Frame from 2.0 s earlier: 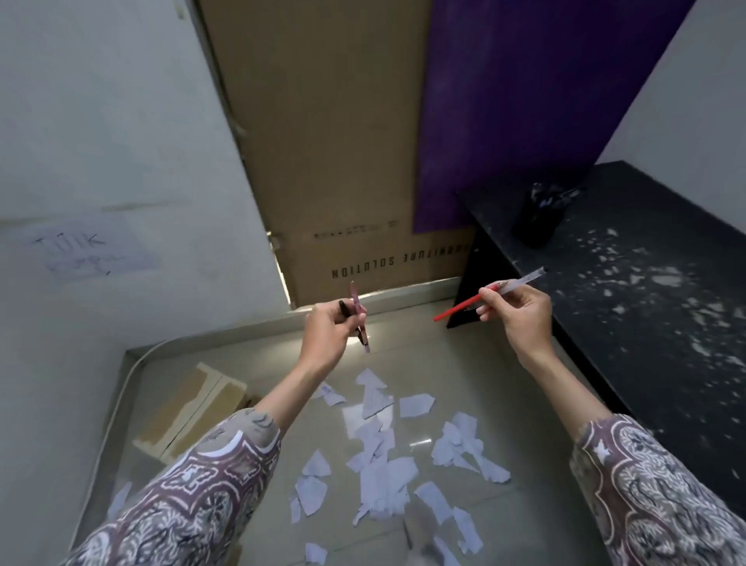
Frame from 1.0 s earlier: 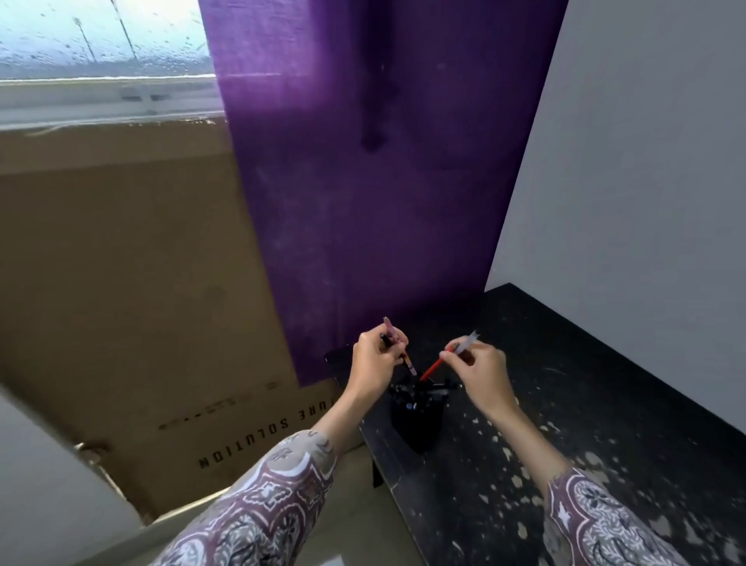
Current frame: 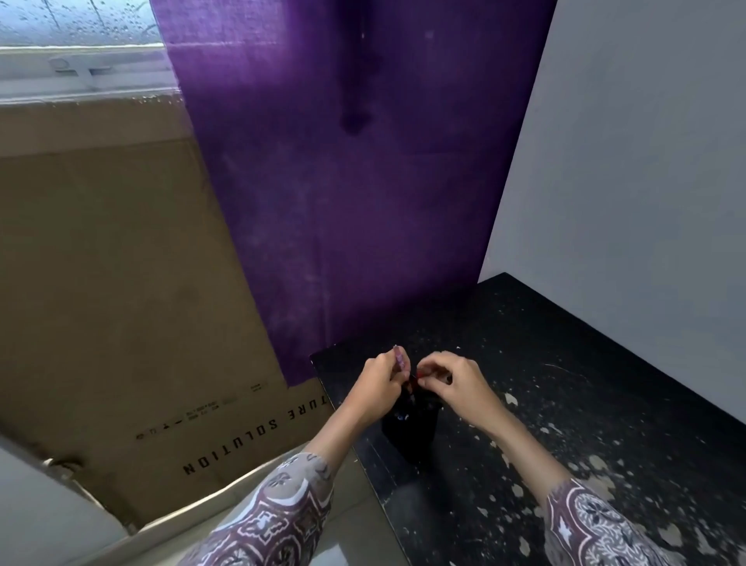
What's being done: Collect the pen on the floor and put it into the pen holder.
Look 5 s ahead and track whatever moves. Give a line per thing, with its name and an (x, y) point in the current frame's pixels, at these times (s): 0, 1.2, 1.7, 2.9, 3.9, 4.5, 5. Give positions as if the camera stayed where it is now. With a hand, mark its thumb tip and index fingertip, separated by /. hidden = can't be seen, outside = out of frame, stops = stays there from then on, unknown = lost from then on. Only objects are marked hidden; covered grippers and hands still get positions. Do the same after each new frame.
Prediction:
pink and black pens: (403, 371) (404, 376) (396, 384) stops
red and clear pens: (421, 378) (420, 385) (415, 395) hidden hidden hidden hidden
left hand: (403, 369)/(409, 374) (414, 395)/(410, 365) (393, 431)/(374, 384) outside outside outside outside
right hand: (418, 377)/(414, 371) (422, 389)/(407, 373) (421, 390)/(423, 367) outside outside outside outside

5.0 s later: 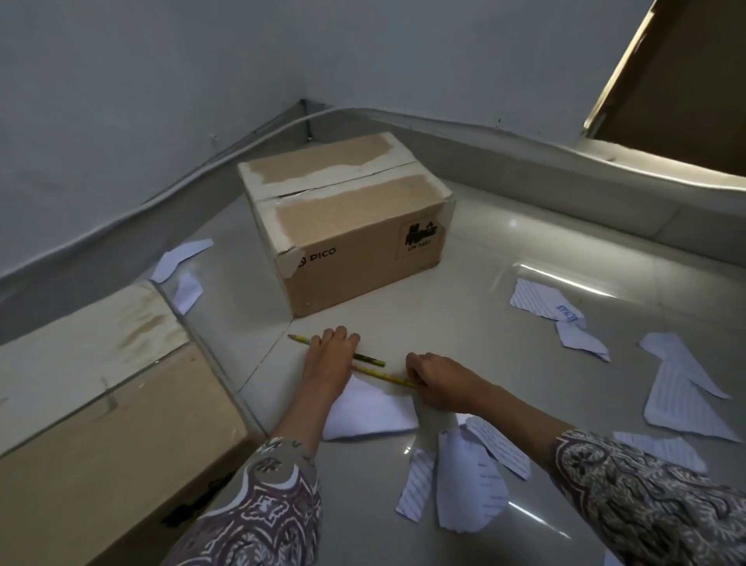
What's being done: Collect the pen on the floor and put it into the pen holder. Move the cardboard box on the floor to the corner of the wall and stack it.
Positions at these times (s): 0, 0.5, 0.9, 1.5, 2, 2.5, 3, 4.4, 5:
yellow and black pencil: (337, 350) (342, 357) (390, 315) hidden hidden hidden hidden hidden hidden
yellow pencil: (394, 378) (418, 368) (494, 327) hidden hidden hidden hidden hidden hidden
left hand: (338, 354)/(355, 335) (338, 358)/(358, 330) (376, 332)/(391, 326) unknown
right hand: (422, 377)/(417, 377) (442, 385)/(449, 378) (531, 353)/(514, 346) unknown

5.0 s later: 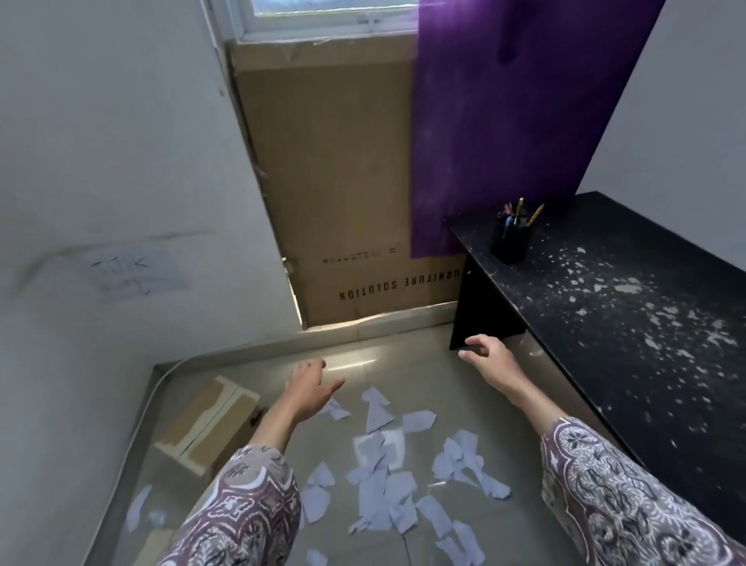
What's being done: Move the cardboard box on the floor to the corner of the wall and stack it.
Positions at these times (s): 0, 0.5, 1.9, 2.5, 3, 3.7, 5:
cardboard box with torn tape marks: (210, 426) (210, 426) (210, 426) (224, 429) (224, 428) (205, 402) (198, 418)
left hand: (342, 375)/(325, 366) (227, 494)/(207, 486) (179, 457)/(176, 466) (194, 467)/(189, 476) (192, 464)/(193, 463) (163, 425)/(161, 426) (155, 450)/(155, 447)
right hand: (460, 351)/(464, 343) (381, 417)/(383, 402) (234, 413)/(234, 406) (252, 399)/(257, 387) (252, 403)/(252, 402) (235, 394)/(232, 397) (194, 433)/(195, 430)

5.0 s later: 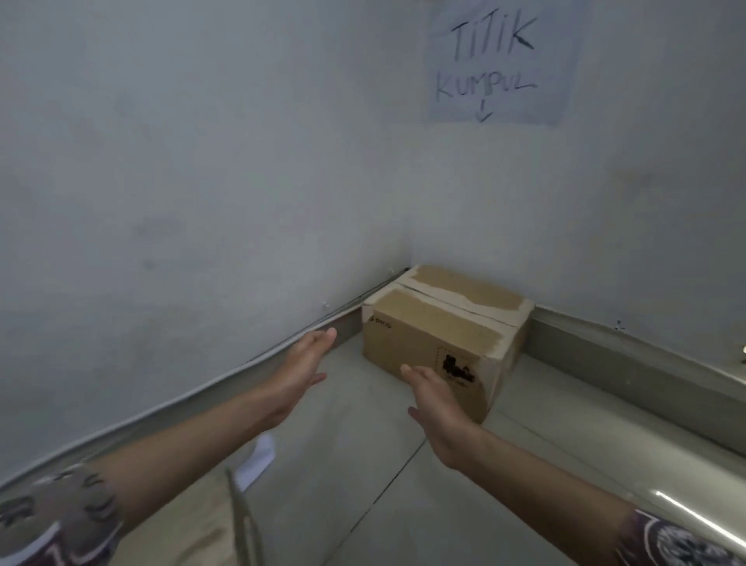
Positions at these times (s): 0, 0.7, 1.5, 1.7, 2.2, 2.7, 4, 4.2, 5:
cardboard box with one pale flap: (192, 525) outside outside outside (194, 508) (370, 353) (452, 318) (449, 307) (447, 280)
left hand: (331, 328)/(336, 328) outside outside outside outside (257, 335)/(266, 326) (376, 282)/(348, 275) (366, 254)/(364, 257) (369, 245)/(372, 247)
right hand: (405, 363)/(406, 365) (211, 558)/(228, 539) outside outside (295, 454)/(294, 447) (475, 324)/(465, 315) (509, 362)/(544, 280) (492, 327)/(544, 267) (488, 292)/(517, 260)

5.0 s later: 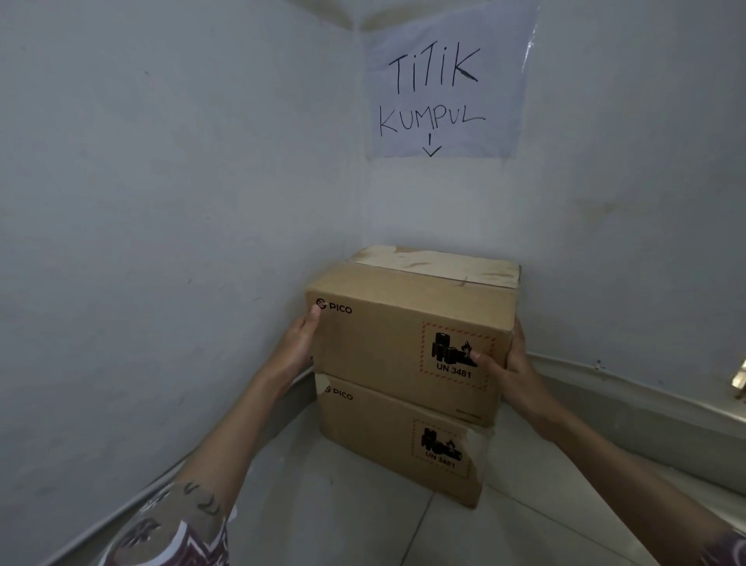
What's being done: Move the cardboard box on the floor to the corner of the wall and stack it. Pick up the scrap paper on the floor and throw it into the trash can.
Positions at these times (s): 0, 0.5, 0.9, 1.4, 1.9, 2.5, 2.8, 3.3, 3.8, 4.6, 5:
long bent white paper scrap: outside outside outside outside outside (171, 553) (173, 554) outside outside outside outside
left hand: (318, 303)/(323, 302) (257, 391)/(263, 388) (191, 499)/(177, 485) outside outside outside outside outside outside outside outside
right hand: (468, 351)/(495, 307) (416, 453)/(424, 439) (248, 505)/(288, 456) outside/(162, 557) (201, 555)/(204, 530) (183, 539)/(196, 511) (201, 537)/(200, 511) outside outside outside outside

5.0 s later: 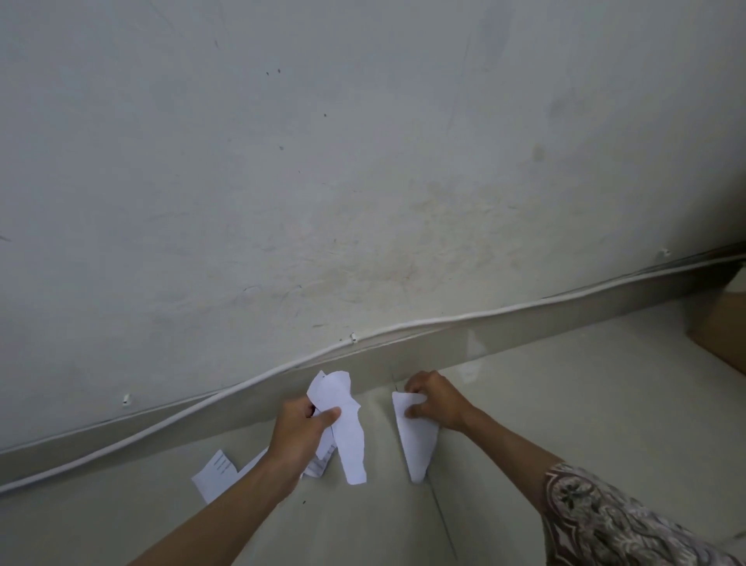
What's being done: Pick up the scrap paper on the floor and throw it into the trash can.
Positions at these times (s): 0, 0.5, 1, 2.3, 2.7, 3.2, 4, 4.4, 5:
short white paper scrap: (321, 408) (362, 397) (519, 350) hidden hidden hidden hidden hidden hidden
long bent white paper scrap: (345, 425) (383, 409) (547, 372) hidden hidden hidden hidden hidden hidden
large triangular white paper scrap: (416, 432) (438, 448) (670, 472) hidden hidden hidden hidden hidden hidden
left hand: (337, 406)/(340, 407) (374, 396)/(376, 388) (533, 354)/(535, 351) unknown
right hand: (408, 413)/(411, 400) (440, 422)/(446, 419) (666, 444)/(743, 480) unknown

